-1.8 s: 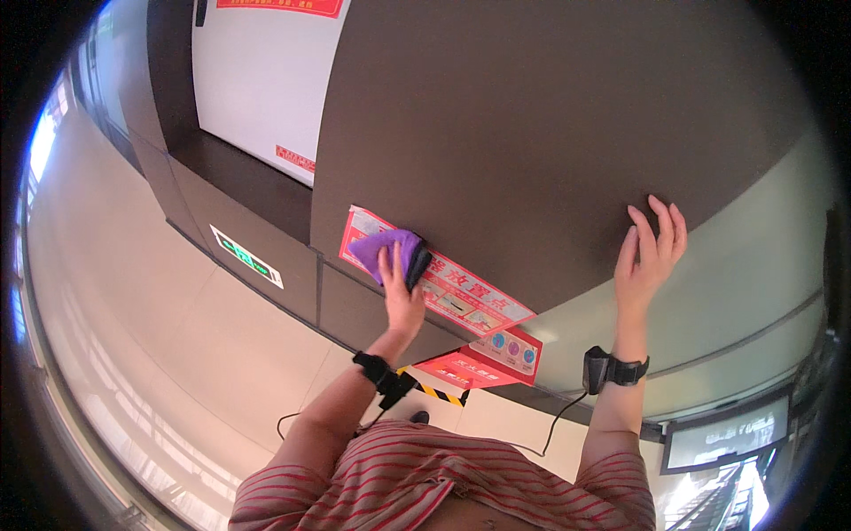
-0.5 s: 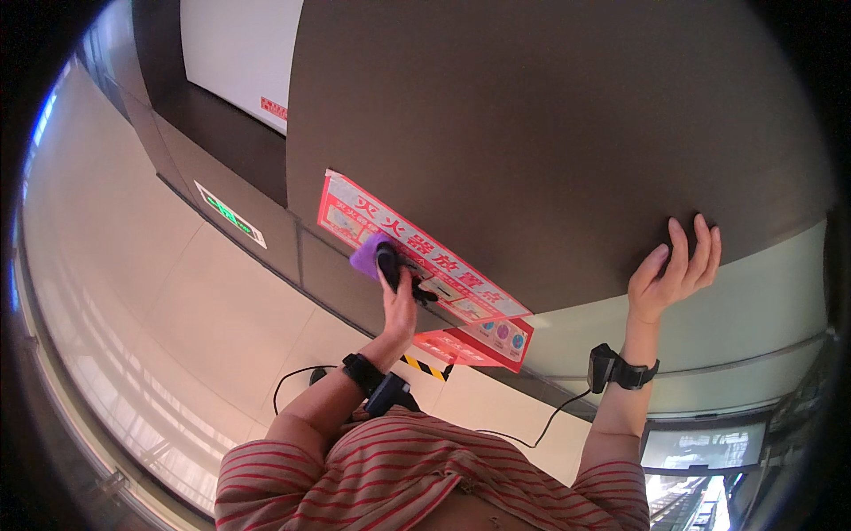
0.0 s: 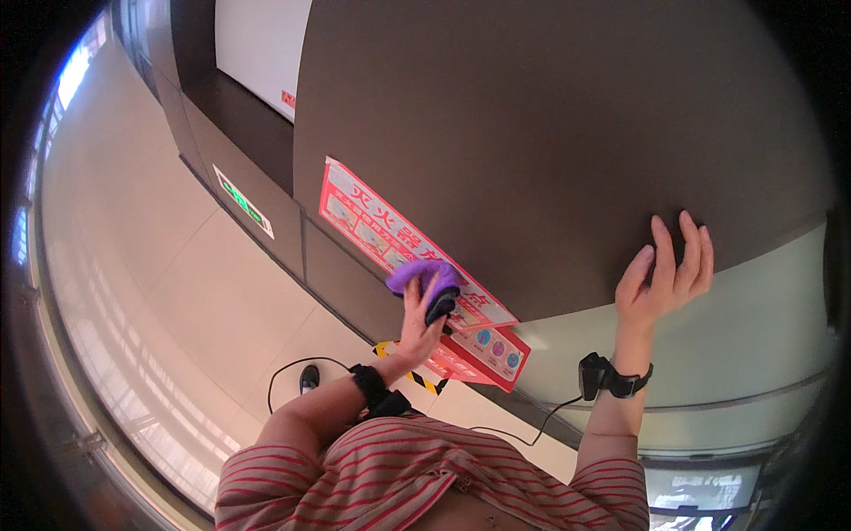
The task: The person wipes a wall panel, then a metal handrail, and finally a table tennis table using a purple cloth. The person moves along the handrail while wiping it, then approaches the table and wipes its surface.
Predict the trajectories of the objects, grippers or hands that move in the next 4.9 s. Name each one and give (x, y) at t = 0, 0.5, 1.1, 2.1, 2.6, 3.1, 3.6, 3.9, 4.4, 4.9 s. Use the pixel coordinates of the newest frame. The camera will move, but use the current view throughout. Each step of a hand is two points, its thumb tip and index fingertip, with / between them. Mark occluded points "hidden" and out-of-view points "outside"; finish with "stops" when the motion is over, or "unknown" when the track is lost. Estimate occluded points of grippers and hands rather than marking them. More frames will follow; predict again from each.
purple cloth with black trim: (428, 285) (464, 323) (410, 307) (303, 174) (382, 233) (479, 302) (371, 100) (532, 200) (540, 131) (664, 102)
left hand: (440, 310)/(436, 274) (467, 351)/(476, 320) (415, 301)/(417, 297) (324, 170)/(321, 163) (414, 243)/(377, 220) (484, 332)/(497, 294) (424, 116)/(376, 82) (502, 236)/(560, 204) (501, 164)/(564, 123) (601, 126)/(684, 125)
right hand: (653, 246)/(652, 215) (642, 249)/(631, 230) (636, 246)/(627, 232) (643, 258)/(631, 242) (639, 255)/(629, 239) (641, 251)/(632, 237) (632, 254)/(628, 241) (632, 261)/(628, 246) stops

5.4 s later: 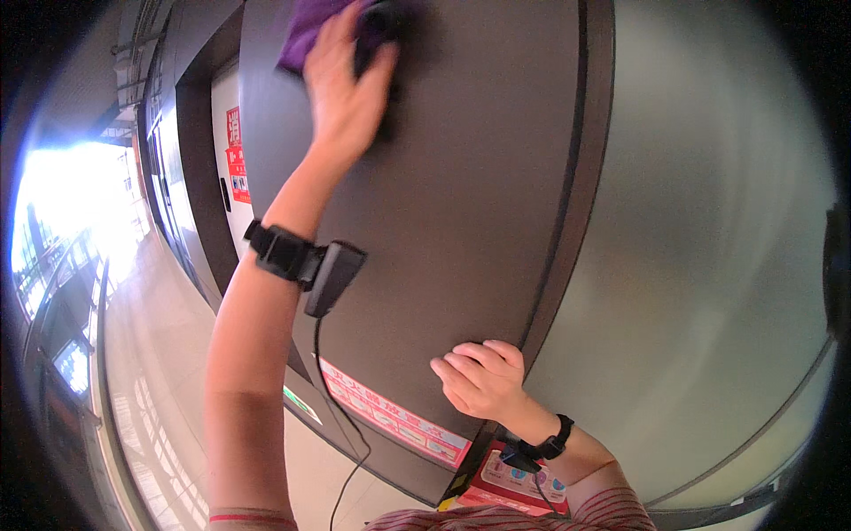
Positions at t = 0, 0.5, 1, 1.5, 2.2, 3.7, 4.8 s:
purple cloth with black trim: (343, 33) (479, 404) (584, 159) (494, 410) (435, 475) (282, 519) (193, 508)
left hand: (390, 57)/(354, 19) (461, 428)/(493, 409) (534, 190)/(566, 149) (473, 443)/(488, 425) (438, 495)/(439, 485) (256, 514)/(267, 512) (188, 518)/(197, 521)
right hand: (445, 374)/(439, 364) (479, 474)/(465, 465) (492, 480)/(485, 473) (489, 486)/(481, 482) (467, 507)/(460, 504) (276, 500)/(280, 510) (183, 499)/(191, 509)

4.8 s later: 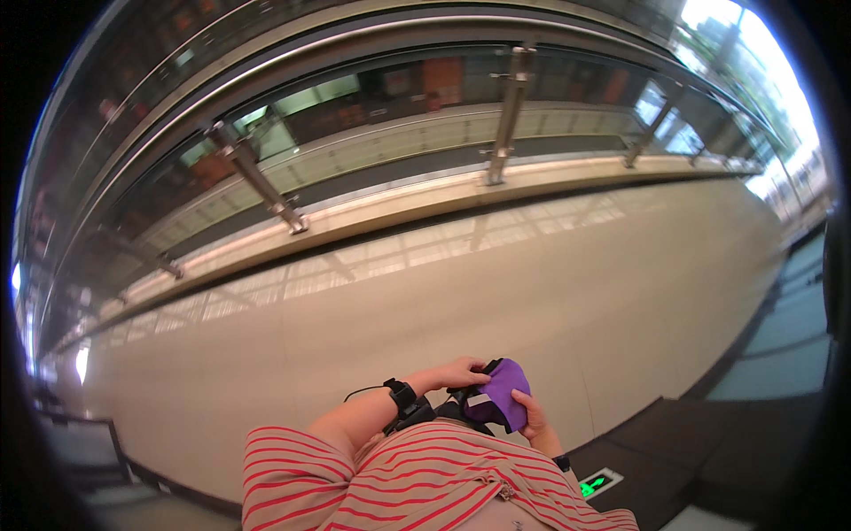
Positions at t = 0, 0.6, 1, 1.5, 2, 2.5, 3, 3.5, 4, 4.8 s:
purple cloth with black trim: (499, 394) (422, 342) (327, 295) (274, 268) (251, 204) (197, 125) (186, 125) (192, 123) (182, 129) (193, 158)
left hand: (488, 380)/(484, 380) (398, 329)/(407, 320) (311, 286)/(334, 302) (261, 264)/(276, 269) (236, 210)/(247, 211) (209, 123)/(199, 121) (196, 118)/(192, 119) (199, 117)/(198, 127) (194, 122)/(188, 120) (169, 165)/(178, 161)
right hand: (512, 391)/(502, 382) (428, 334)/(419, 335) (331, 285)/(328, 287) (280, 256)/(280, 262) (272, 172)/(272, 176) (198, 95)/(194, 96) (202, 104)/(203, 106) (204, 118)/(207, 115) (202, 118)/(204, 115) (197, 118)/(202, 115)

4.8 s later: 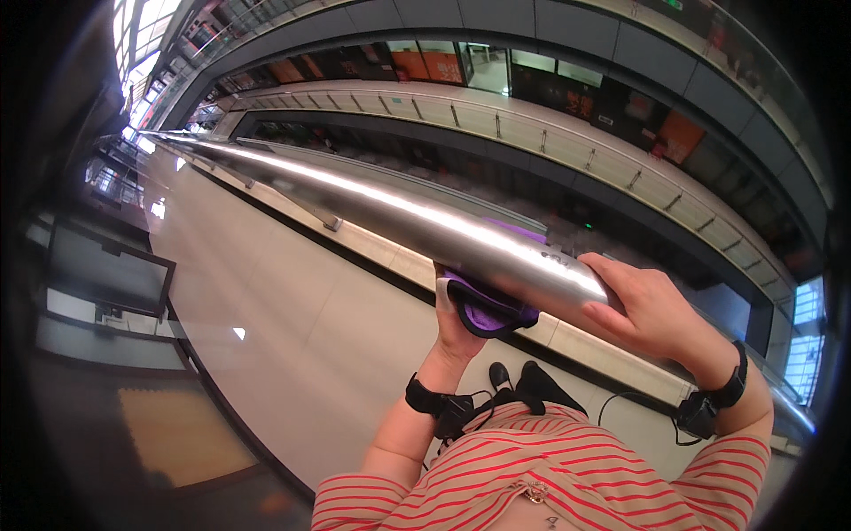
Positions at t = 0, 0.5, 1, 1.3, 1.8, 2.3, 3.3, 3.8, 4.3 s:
purple cloth with black trim: (489, 292) (389, 241) (331, 175) (476, 239) (512, 257) (531, 272) (280, 176) (513, 318) (414, 280)
left hand: (425, 269)/(440, 239) (398, 257)/(356, 220) (350, 168)/(338, 166) (508, 284)/(508, 239) (554, 300)/(552, 248) (569, 325)/(571, 264) (276, 179)/(284, 169) (456, 284)/(499, 264) (428, 283)/(428, 256)
right hand: (588, 311)/(588, 265) (584, 327)/(588, 269) (584, 337)/(590, 271) (583, 340)/(590, 274) (583, 333)/(590, 272) (577, 342)/(588, 273) (579, 344)/(588, 265) (574, 334)/(585, 265) (571, 332)/(583, 265)

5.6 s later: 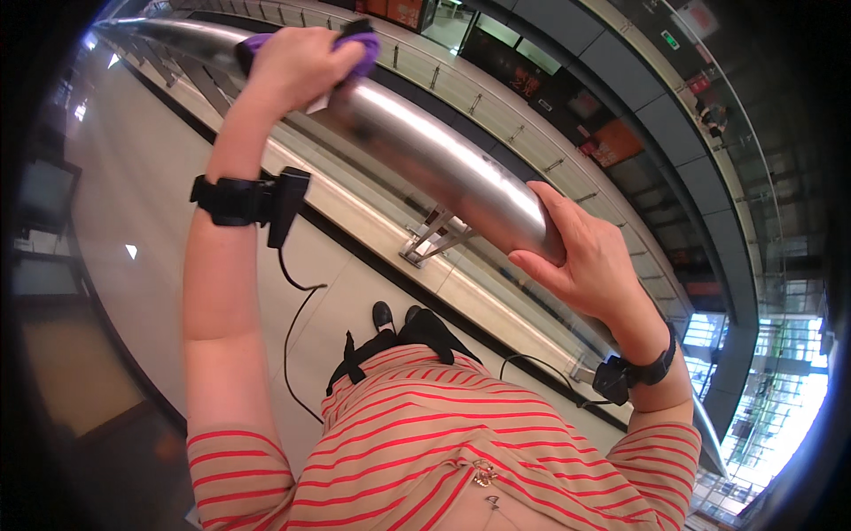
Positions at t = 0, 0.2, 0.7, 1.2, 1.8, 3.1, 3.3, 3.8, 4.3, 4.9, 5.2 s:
purple cloth with black trim: (312, 57) (386, 85) (431, 108) (296, 60) (487, 131) (500, 160) (434, 143) (359, 96) (335, 47) (193, 70) (221, 88)
left hand: (357, 59)/(338, 62) (414, 94)/(384, 98) (475, 144)/(446, 133) (339, 58)/(330, 48) (526, 179)/(488, 168) (527, 217)/(518, 184) (465, 197)/(472, 143) (404, 125)/(399, 83) (366, 51)/(341, 78) (192, 66)/(218, 56) (191, 75)/(221, 61)
right hand: (517, 259)/(534, 187) (516, 257)/(536, 187) (516, 261)/(537, 192) (521, 263)/(538, 191) (522, 263)/(541, 197) (529, 272)/(550, 208) (535, 275)/(555, 213) (528, 262)/(550, 196) (474, 231)/(497, 151) (334, 153)/(360, 90) (322, 150)/(353, 97)

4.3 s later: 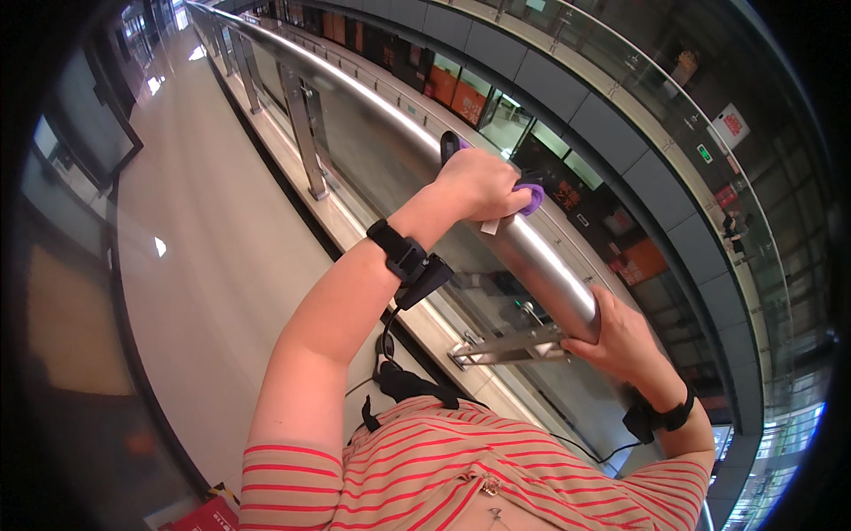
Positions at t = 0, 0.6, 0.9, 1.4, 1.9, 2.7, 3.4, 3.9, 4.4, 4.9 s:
purple cloth with black trim: (495, 177) (341, 127) (367, 159) (361, 98) (329, 56) (305, 54) (339, 90) (300, 49) (275, 74) (365, 133)
left hand: (522, 191)/(490, 202) (346, 124)/(364, 124) (339, 131)/(369, 131) (363, 129)/(378, 98) (330, 66)/(332, 59) (304, 50)/(301, 51) (341, 114)/(359, 97) (300, 57)/(302, 43) (279, 61)/(300, 61) (329, 120)/(353, 127)
right hand: (568, 346)/(592, 290) (484, 268)/(510, 222) (474, 261)/(505, 226) (430, 217)/(465, 179) (390, 171)/(425, 128) (384, 162)/(418, 122) stops

